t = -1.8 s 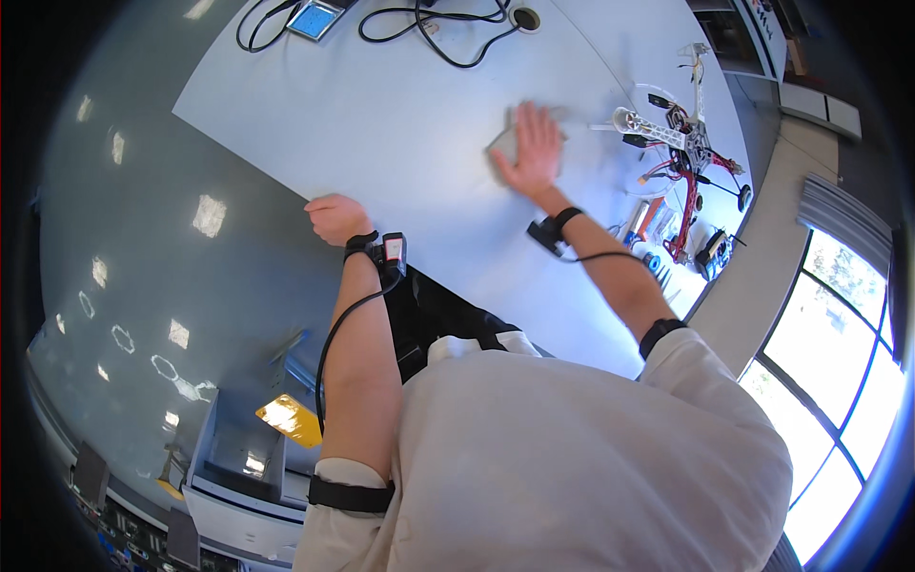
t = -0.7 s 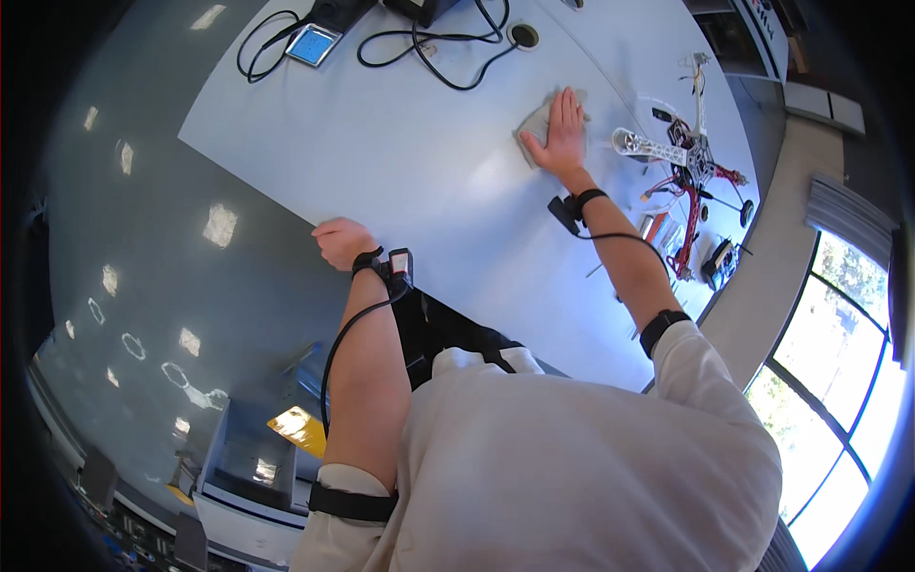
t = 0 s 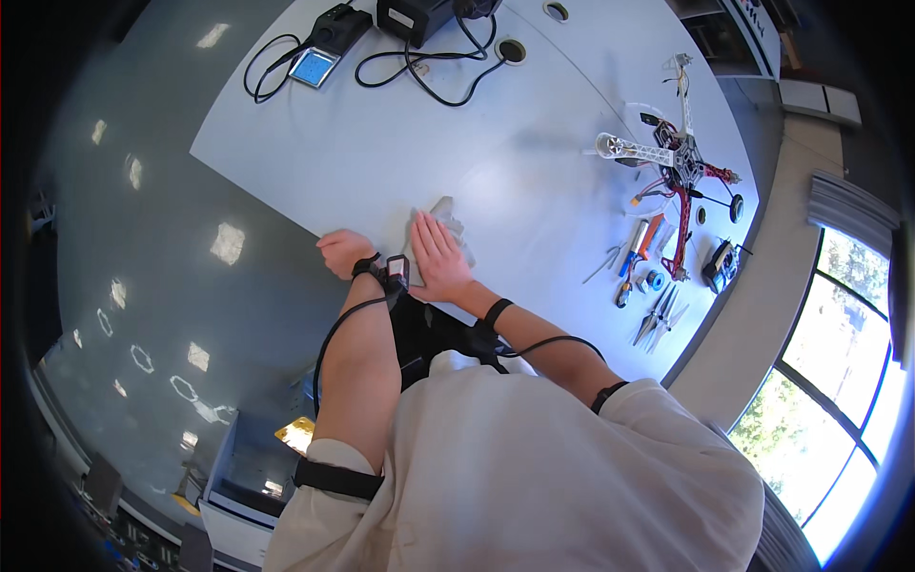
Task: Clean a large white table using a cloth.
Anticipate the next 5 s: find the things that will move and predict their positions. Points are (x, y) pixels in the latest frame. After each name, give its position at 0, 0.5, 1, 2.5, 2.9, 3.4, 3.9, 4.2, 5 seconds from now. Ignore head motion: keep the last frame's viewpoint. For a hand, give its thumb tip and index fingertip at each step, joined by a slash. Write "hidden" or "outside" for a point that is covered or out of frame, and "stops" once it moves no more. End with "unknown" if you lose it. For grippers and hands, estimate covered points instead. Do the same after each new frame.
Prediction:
gray cleaning cloth: (436, 240) (551, 127) (439, 216) (421, 225) (538, 157) (430, 190) (477, 242) (554, 284) (583, 346)
left hand: (318, 240)/(345, 244) (321, 242)/(347, 247) (317, 240)/(343, 244) (318, 234)/(341, 236) (266, 195)/(273, 202) (272, 194)/(281, 204) (273, 194)/(281, 203) (273, 191)/(281, 200) (248, 173)/(261, 187)
right hand: (405, 283)/(416, 223) (518, 123)/(555, 90) (406, 244)/(430, 189) (390, 261)/(421, 196) (509, 148)/(562, 121) (396, 210)/(444, 157) (450, 260)/(491, 210) (532, 286)/(581, 263) (579, 327)/(611, 341)

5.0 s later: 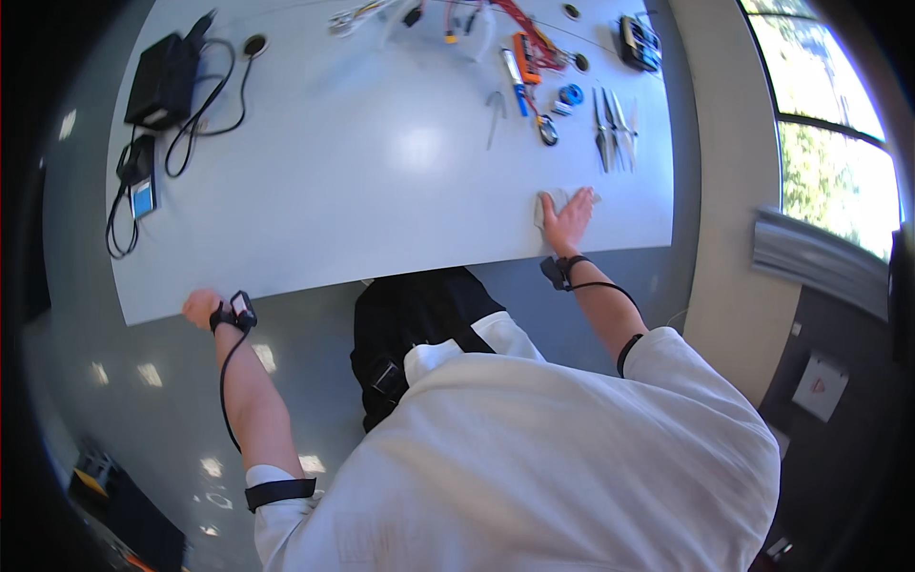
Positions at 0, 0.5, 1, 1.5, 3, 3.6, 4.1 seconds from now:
gray cleaning cloth: (563, 212) (482, 210) (547, 205) (562, 162) (301, 222) (194, 274) (166, 286)
left hand: (185, 299)/(203, 300) (311, 275)/(330, 262) (317, 333)/(332, 319) (373, 433)/(382, 418) (330, 424)/(325, 411) (228, 403)/(231, 386) (151, 326)/(169, 317)
right hand: (543, 196)/(588, 188) (442, 229)/(484, 184) (521, 227)/(546, 185) (543, 178)/(559, 136) (298, 271)/(281, 212) (204, 316)/(175, 272) (176, 325)/(147, 286)

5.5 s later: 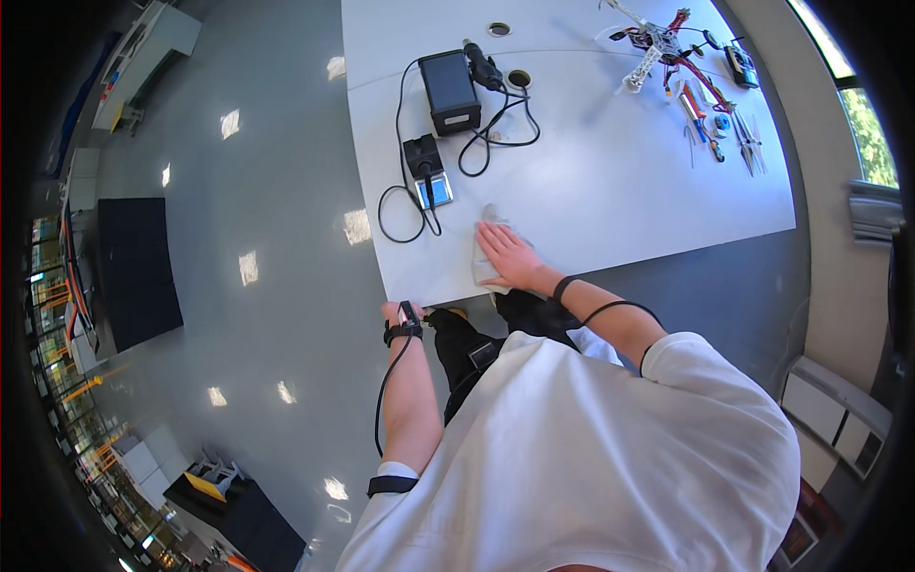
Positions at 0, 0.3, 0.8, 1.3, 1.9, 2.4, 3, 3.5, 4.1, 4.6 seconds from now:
gray cleaning cloth: (496, 249) (561, 194) (529, 164) (490, 214) (440, 282) (401, 273) (384, 234) (371, 196) (375, 130) (378, 154)
left hand: (424, 307)/(414, 304) (425, 308)/(417, 304) (414, 306)/(408, 310) (421, 307)/(412, 308) (397, 306)/(405, 293) (375, 360)/(380, 346) (333, 379)/(337, 365) (300, 321)/(307, 308) (261, 254)/(272, 246) (291, 168)/(301, 165)
right hand: (482, 283)/(481, 230) (537, 207)/(562, 166) (496, 161)/(538, 135) (460, 224)/(495, 184) (443, 318)/(417, 279) (394, 303)/(383, 259) (365, 238)/(383, 200) (355, 188)/(385, 168) (359, 122)/(393, 107) (357, 157)/(390, 135)

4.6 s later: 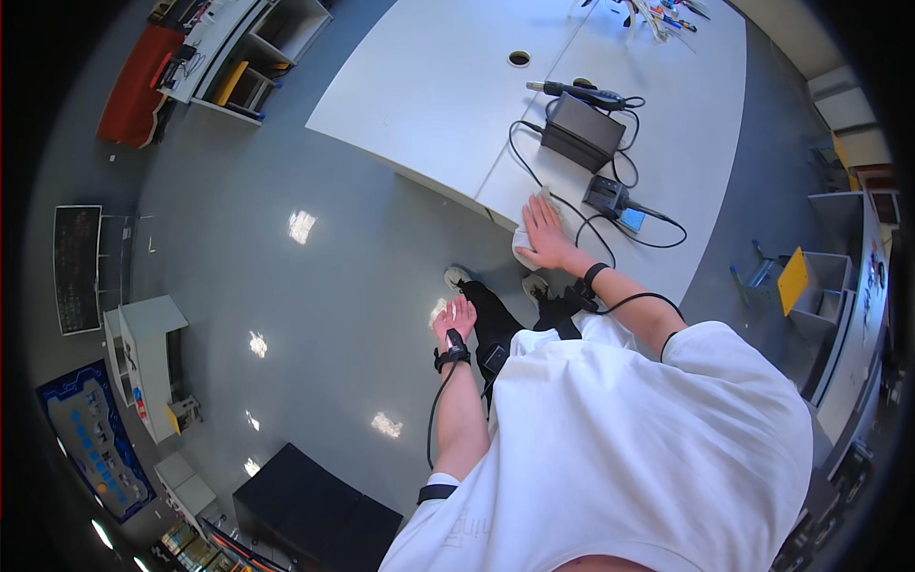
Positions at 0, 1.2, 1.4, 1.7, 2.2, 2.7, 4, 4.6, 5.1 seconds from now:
gray cleaning cloth: (535, 230) (489, 178) (502, 153) (497, 111) (454, 166) (523, 108) (504, 106) (414, 159) (510, 187)
left hand: (442, 311)/(447, 300) (366, 220)/(376, 216) (369, 184)/(385, 185) (357, 164)/(375, 166) (326, 154)/(339, 159) (331, 157)/(339, 176) (338, 159)/(329, 172) (351, 178)/(342, 180) (339, 185)/(334, 182)
right hand: (519, 248)/(527, 207) (461, 193)/(488, 153) (473, 154)/(507, 121) (469, 113)/(507, 85) (417, 186)/(447, 144) (499, 111)/(536, 87) (482, 101)/(523, 87) (386, 167)/(421, 142) (497, 176)/(538, 167)

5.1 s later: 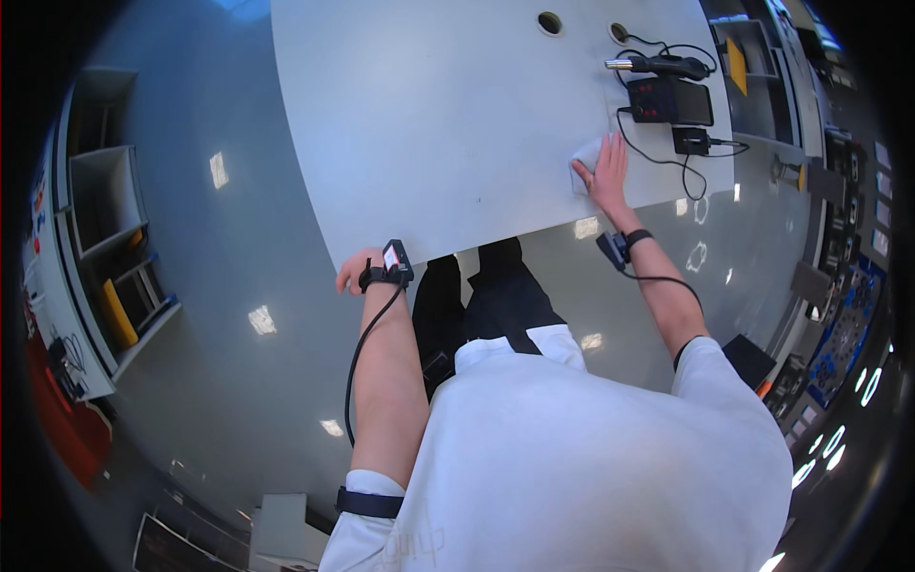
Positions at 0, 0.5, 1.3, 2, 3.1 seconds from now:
gray cleaning cloth: (593, 166) (457, 103) (441, 53) (423, 213) (374, 199)
left hand: (371, 280)/(358, 281) (344, 277)/(363, 261) (351, 260)/(350, 247) (344, 255)/(350, 244) (319, 269)/(338, 251)
right hand: (570, 160)/(606, 132) (428, 130)/(440, 75) (416, 68)/(414, 19) (424, 259)/(395, 206) (363, 243)/(343, 187)

